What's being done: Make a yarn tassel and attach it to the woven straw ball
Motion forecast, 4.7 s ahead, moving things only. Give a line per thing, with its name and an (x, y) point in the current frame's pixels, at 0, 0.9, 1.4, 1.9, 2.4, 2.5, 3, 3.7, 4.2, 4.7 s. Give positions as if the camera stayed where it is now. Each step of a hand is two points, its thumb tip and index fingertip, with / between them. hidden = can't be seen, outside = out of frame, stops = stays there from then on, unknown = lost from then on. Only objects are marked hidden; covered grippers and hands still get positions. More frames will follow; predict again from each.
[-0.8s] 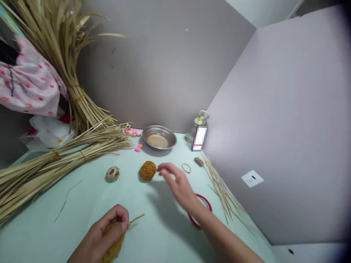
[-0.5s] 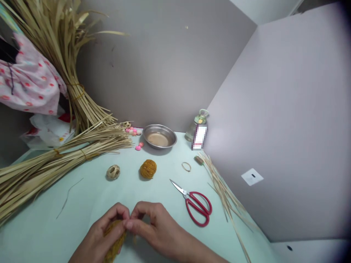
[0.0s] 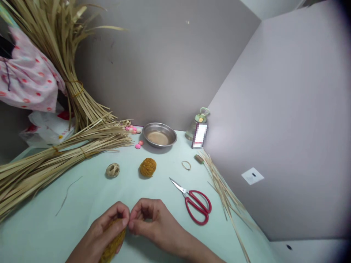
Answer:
mustard yellow yarn tassel: (114, 242) (114, 233) (116, 235) (116, 235) (117, 239) (116, 240) (112, 241) (114, 241) (114, 238) (112, 244)
right hand: (123, 230)/(131, 224) (120, 233)/(127, 226) (131, 216)/(136, 208) (128, 220)/(129, 219) (140, 212)/(139, 216) (142, 210)/(140, 212) (140, 201)/(140, 210) (128, 214)/(136, 234) (128, 216)/(131, 220) (129, 228)/(130, 225)

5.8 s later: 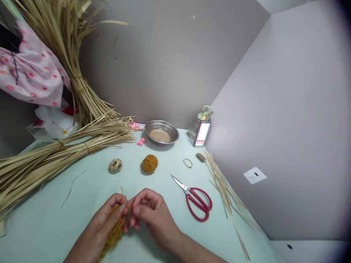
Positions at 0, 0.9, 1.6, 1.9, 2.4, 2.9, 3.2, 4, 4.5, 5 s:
left hand: (129, 200)/(128, 213) (131, 203)/(129, 216) (133, 205)/(131, 212) stops
right hand: (132, 210)/(136, 208) (133, 204)/(136, 219) (133, 209)/(137, 208) (133, 215)/(133, 213) (128, 215)/(135, 214) (133, 204)/(137, 218) (133, 202)/(136, 216) (135, 207)/(137, 206) (156, 181)/(155, 184) (133, 206)/(138, 216)

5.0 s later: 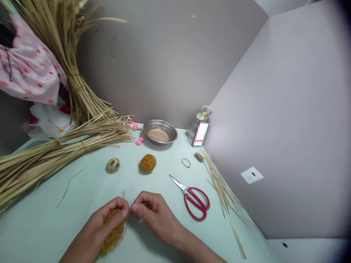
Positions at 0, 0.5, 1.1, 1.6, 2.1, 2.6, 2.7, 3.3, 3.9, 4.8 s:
mustard yellow yarn tassel: (113, 232) (113, 232) (115, 233) (114, 232) (113, 230) (114, 214) (115, 213) (118, 210) (112, 213) (123, 247)
left hand: (130, 204)/(126, 217) (131, 204)/(127, 216) (133, 205)/(128, 219) (134, 205)/(131, 216) (128, 200)/(125, 205) (109, 190)/(125, 186) (107, 191)/(125, 186) (118, 197)/(121, 185) (119, 198)/(120, 185) (134, 236)/(131, 233)
right hand: (130, 205)/(135, 216) (126, 212)/(132, 211) (130, 218)/(132, 215) (130, 216)/(134, 213) (125, 219)/(131, 216) (144, 190)/(143, 195) (130, 213)/(132, 200) (147, 186)/(148, 186) (135, 220)/(135, 228) (136, 229)/(133, 238)

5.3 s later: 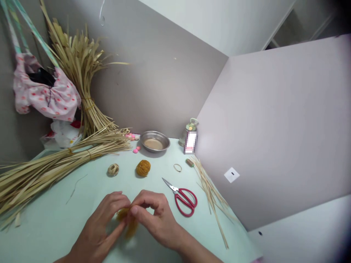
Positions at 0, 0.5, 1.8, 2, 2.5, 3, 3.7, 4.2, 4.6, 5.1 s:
mustard yellow yarn tassel: (128, 219) (123, 218) (123, 222) (123, 215) (125, 209) (123, 219) (121, 218) (125, 209) (126, 208) (119, 203)
left hand: (131, 214)/(133, 206) (136, 210)/(133, 213) (124, 193)/(123, 206) (121, 191)/(122, 205) (128, 215)/(133, 210) (122, 199)/(123, 206) (122, 204)/(124, 208) (127, 203)/(128, 199) (116, 199)/(118, 188) (131, 220)/(138, 207)
right hand: (130, 208)/(130, 219) (152, 180)/(151, 192) (136, 205)/(128, 207) (134, 209)/(128, 208) (131, 211)/(130, 209) (132, 213)/(129, 209) (130, 216)/(126, 214) (134, 214)/(130, 212) (134, 213)/(132, 212) (130, 214)/(130, 220)

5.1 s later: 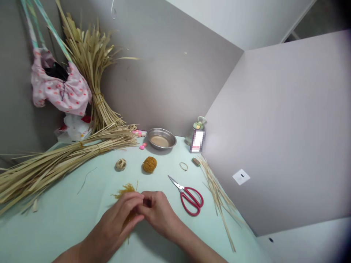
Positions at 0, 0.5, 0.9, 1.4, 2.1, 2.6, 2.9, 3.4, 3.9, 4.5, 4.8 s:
mustard yellow yarn tassel: (127, 197) (130, 204) (130, 208) (131, 204) (126, 207) (139, 187) (139, 181) (120, 183) (111, 176) (147, 194) (144, 194)
left hand: (138, 215)/(146, 203) (134, 205)/(143, 192) (139, 210)/(134, 213) (130, 197)/(131, 197) (137, 207)/(141, 183) (121, 196)/(123, 188) (143, 209)/(157, 216) (128, 193)/(131, 192) (121, 184)/(122, 201) (141, 203)/(139, 203) (136, 195)/(132, 204)
right hand: (138, 209)/(137, 214) (138, 202)/(131, 206) (140, 205)/(136, 204) (144, 196)/(141, 202) (141, 200)/(139, 207) (150, 185)/(149, 188) (148, 186)/(147, 192) (132, 209)/(128, 207) (139, 201)/(143, 179) (138, 196)/(139, 196) (151, 181)/(153, 182)

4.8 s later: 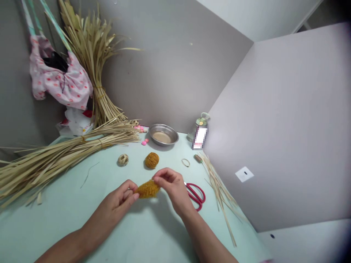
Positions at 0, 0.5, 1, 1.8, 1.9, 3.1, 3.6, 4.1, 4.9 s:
mustard yellow yarn tassel: (148, 190) (152, 195) (147, 191) (144, 194) (144, 196) (143, 209) (129, 197) (127, 195) (134, 202)
red-handled scissors: (190, 191) (190, 191) (190, 191) (190, 191) (190, 191) (190, 191) (188, 189) (171, 206) (162, 225)
left hand: (140, 191)/(136, 199) (142, 195)/(139, 205) (121, 172)/(118, 187) (143, 206)/(145, 213) (144, 206)/(144, 217) (143, 212)/(144, 220) (133, 195)/(126, 213) (134, 194)/(128, 211) (137, 213)/(123, 224)
right hand: (155, 177)/(156, 177) (140, 201)/(137, 198) (146, 194)/(146, 189) (137, 213)/(137, 183) (135, 219)/(136, 184) (139, 206)/(137, 206) (196, 194)/(188, 188) (165, 238)/(157, 189) (152, 252)/(151, 226)

